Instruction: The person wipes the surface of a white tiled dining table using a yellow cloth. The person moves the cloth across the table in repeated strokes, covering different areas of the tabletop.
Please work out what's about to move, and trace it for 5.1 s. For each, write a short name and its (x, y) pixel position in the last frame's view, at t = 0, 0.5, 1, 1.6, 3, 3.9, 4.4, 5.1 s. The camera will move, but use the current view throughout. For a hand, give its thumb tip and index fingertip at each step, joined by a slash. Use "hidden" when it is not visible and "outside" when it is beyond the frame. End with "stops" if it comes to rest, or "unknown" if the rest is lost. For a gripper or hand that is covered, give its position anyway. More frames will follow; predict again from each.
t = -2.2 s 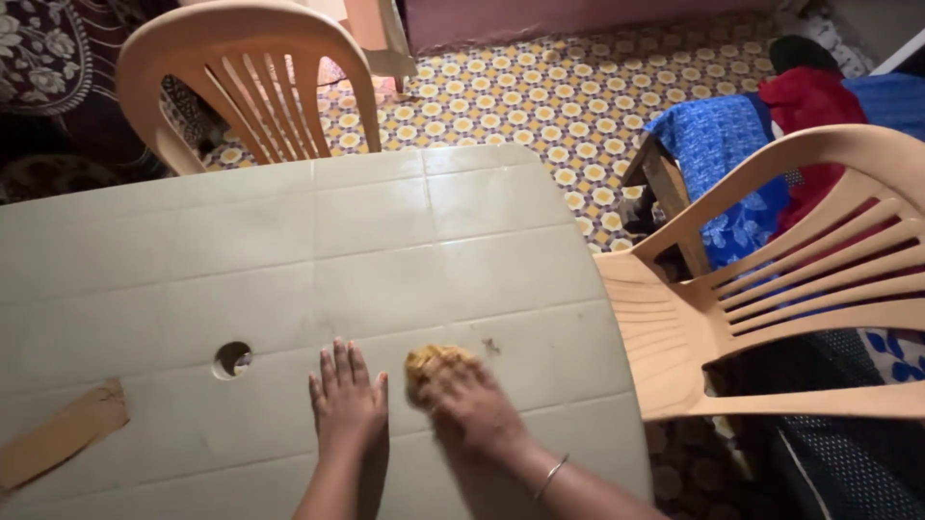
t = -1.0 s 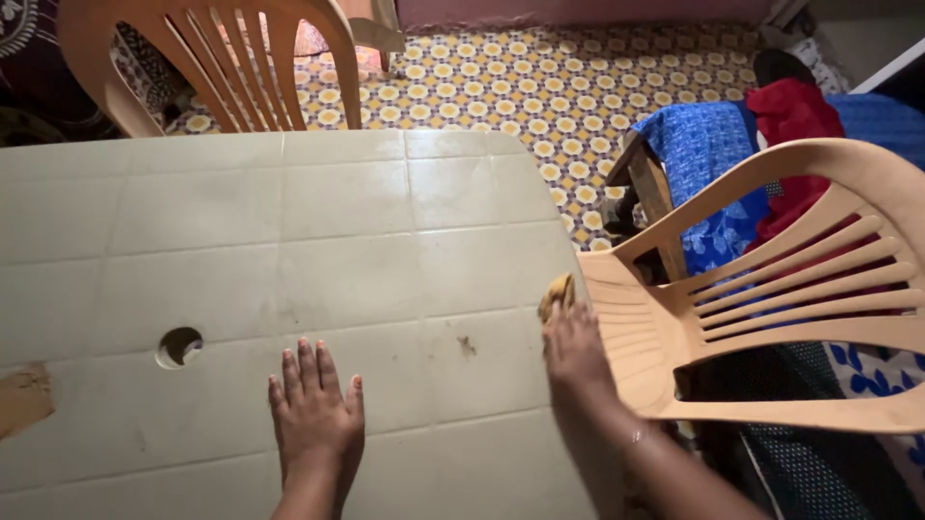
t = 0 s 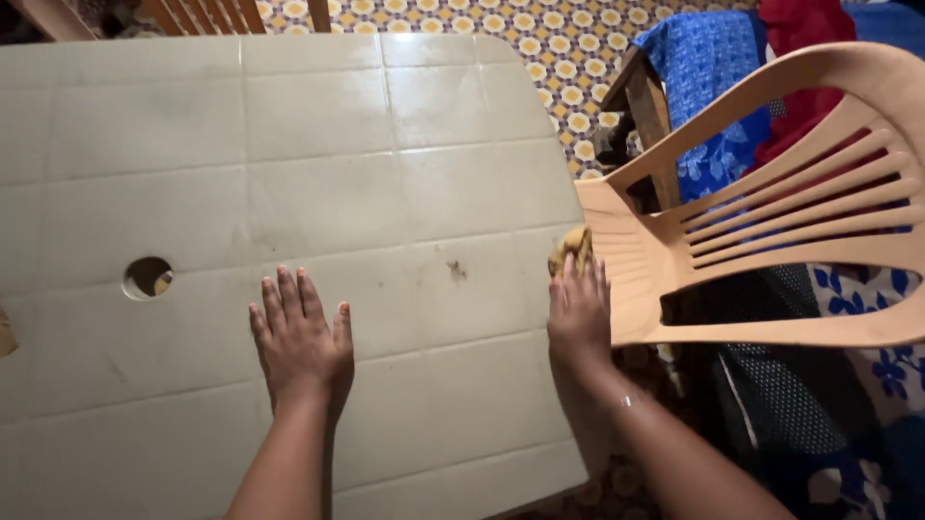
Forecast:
yellow cloth: (571, 253) (572, 211) (596, 333) (571, 163) (585, 239) (513, 460) (584, 320) (501, 343)
left hand: (342, 307)/(296, 271) (348, 307)/(300, 269) (341, 302)/(294, 265) (348, 308)/(300, 270) (351, 292)/(313, 250) (354, 282)/(311, 242) (351, 284)/(307, 244) (349, 289)/(307, 250)
right hand: (554, 284)/(570, 256) (552, 237)/(570, 210) (566, 366)/(594, 332) (553, 180)/(571, 158) (552, 256)/(585, 233) (468, 463)/(531, 442) (554, 343)/(584, 315) (486, 376)/(484, 358)

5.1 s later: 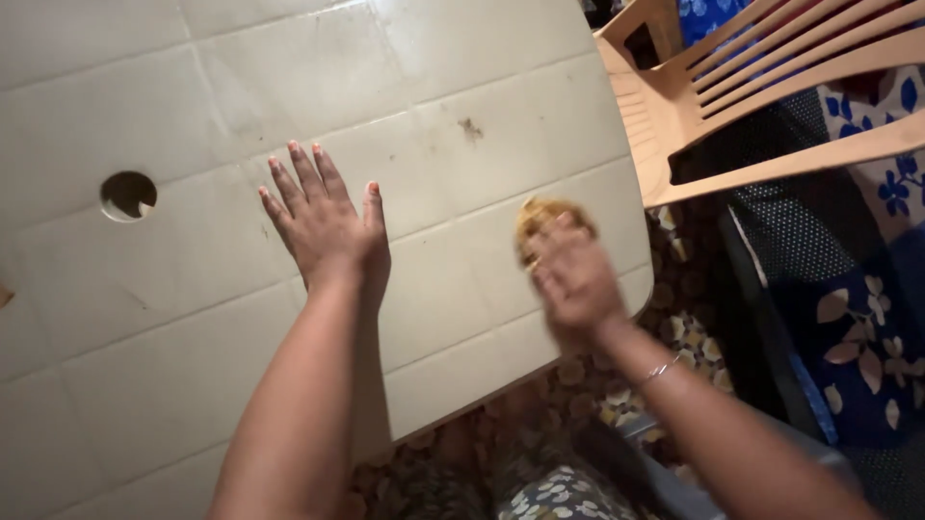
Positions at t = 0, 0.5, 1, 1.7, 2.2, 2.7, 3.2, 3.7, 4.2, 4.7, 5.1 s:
yellow cloth: (549, 231) (430, 284) (591, 246) (426, 332) (438, 109) (461, 301) (427, 147) (356, 143) (592, 51) (411, 232) (444, 214)
left hand: (372, 191)/(315, 150) (374, 207)/(323, 159) (371, 220)/(334, 170) (367, 221)/(336, 176) (367, 225)/(332, 178) (363, 227)/(328, 178) (365, 228)/(330, 180) (367, 228)/(315, 175) (373, 232)/(331, 181) (358, 234)/(322, 186) (372, 209)/(318, 176)
right hand: (537, 268)/(531, 250) (416, 343)/(413, 332) (584, 279)/(574, 252) (417, 395)/(408, 349) (418, 156)/(418, 114) (448, 357)/(443, 314) (435, 192)/(413, 160) (357, 212)/(332, 156) (569, 84)/(576, 45) (426, 304)/(389, 257) (487, 250)/(438, 227)

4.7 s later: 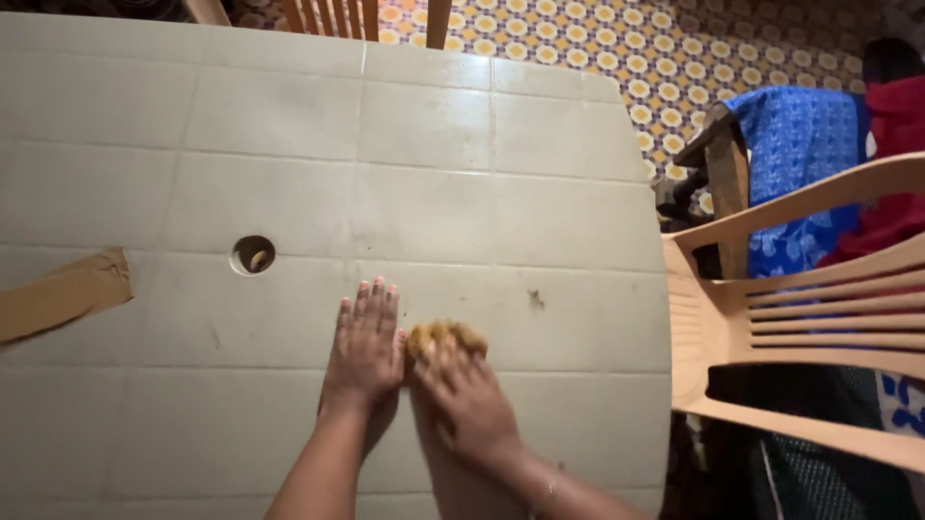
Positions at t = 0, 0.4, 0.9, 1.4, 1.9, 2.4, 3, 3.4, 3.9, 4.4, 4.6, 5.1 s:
yellow cloth: (445, 345) (478, 338) (654, 286) (553, 211) (636, 265) (612, 279) (601, 213) (505, 154) (607, 179) (397, 112) (466, 85) (609, 80)
left hand: (399, 332)/(386, 285) (418, 315)/(386, 276) (459, 286)/(432, 245) (456, 279)/(437, 239) (457, 277)/(436, 234) (459, 275)/(439, 234) (462, 277)/(441, 236) (465, 278)/(446, 234) (467, 271)/(445, 227) (464, 278)/(441, 238) (451, 228)/(429, 181) (437, 178)/(408, 131)
right hand: (437, 415)/(420, 362) (506, 382)/(469, 348) (625, 319)/(630, 288) (543, 250)/(535, 217) (587, 296)/(626, 252) (649, 253)/(631, 239) (536, 221)/(557, 180) (503, 192)/(484, 159) (631, 116)/(658, 113) (401, 178)/(377, 122) (465, 131)/(455, 108) (591, 83)/(608, 77)

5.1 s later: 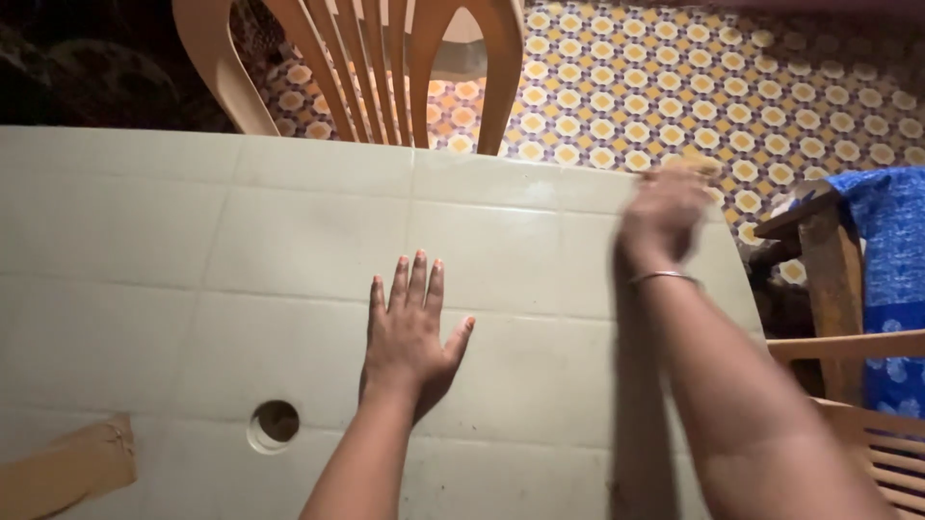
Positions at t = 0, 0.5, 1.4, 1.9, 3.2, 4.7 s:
yellow cloth: (684, 176) (515, 165) (496, 227) (757, 297) outside outside
left hand: (467, 318)/(432, 258) (461, 321)/(437, 265) (458, 316)/(435, 258) (461, 309)/(434, 254) outside outside
right hand: (659, 180)/(681, 171) (507, 212)/(499, 178) (470, 282)/(471, 245) (736, 318)/(753, 293) outside outside

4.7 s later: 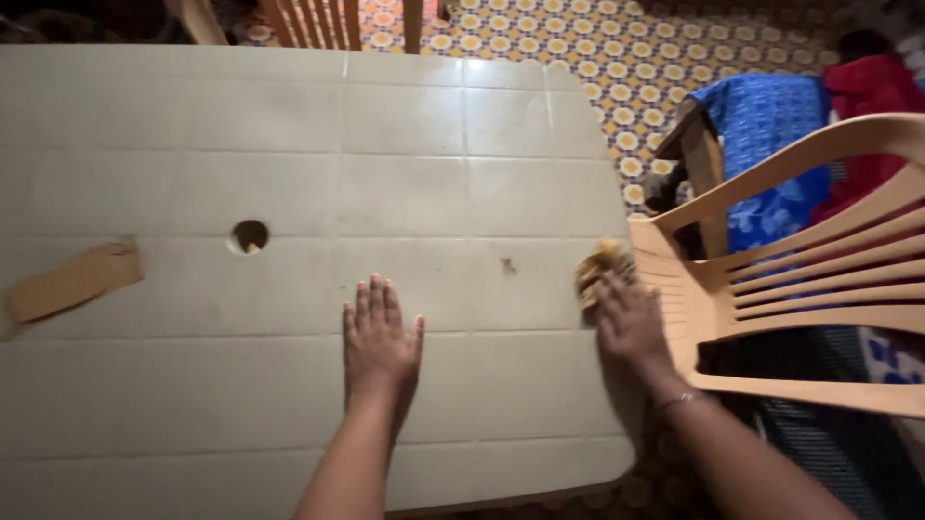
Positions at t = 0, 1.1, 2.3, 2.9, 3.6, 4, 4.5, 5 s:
yellow cloth: (604, 274) (494, 229) (286, 235) (541, 272) (374, 261) (540, 280) (247, 268) (290, 209)
left hand: (417, 319)/(382, 282) (293, 339)/(279, 284) (270, 321)/(258, 272) (268, 323)/(259, 277) (269, 323)/(252, 273) (262, 313)/(247, 266) (223, 286)/(205, 242) (203, 261)/(188, 220)
right hand: (603, 316)/(599, 283) (462, 246)/(481, 222) (276, 290)/(274, 258) (517, 296)/(536, 278) (370, 304)/(366, 264) (504, 288)/(531, 272) (222, 331)/(235, 286) (275, 250)/(286, 220)

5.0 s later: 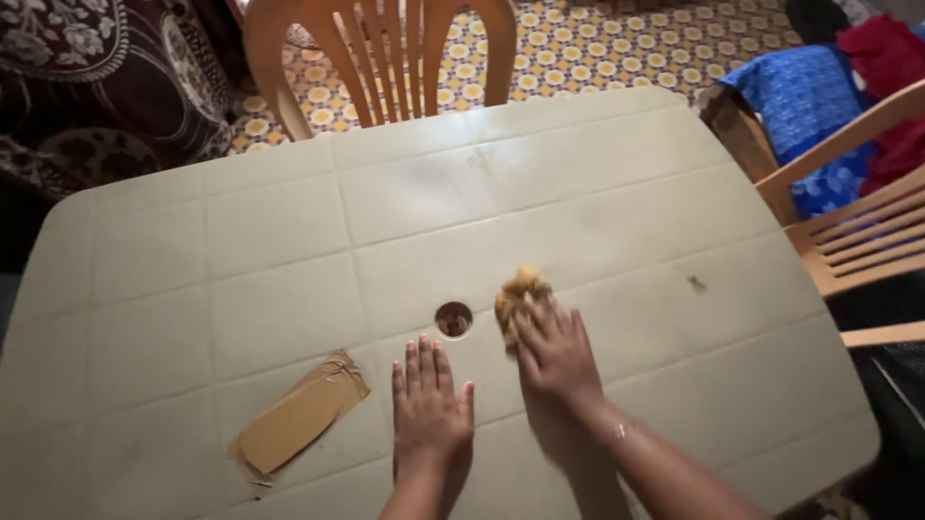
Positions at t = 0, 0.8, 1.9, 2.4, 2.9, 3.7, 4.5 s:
yellow cloth: (520, 302) (506, 391) (626, 373) (521, 383) (692, 404) (479, 463) (527, 499)
left hand: (467, 382)/(432, 343) (463, 382)/(429, 342) (448, 374)/(432, 325) (450, 375)/(433, 324) (449, 375)/(433, 326) (451, 378)/(433, 328) (453, 383)/(431, 334)
right hand: (521, 348)/(518, 314) (508, 452)/(498, 403) (629, 421)/(624, 399) (508, 444)/(507, 409) (687, 444)/(687, 417) outside/(476, 485) outside/(512, 519)

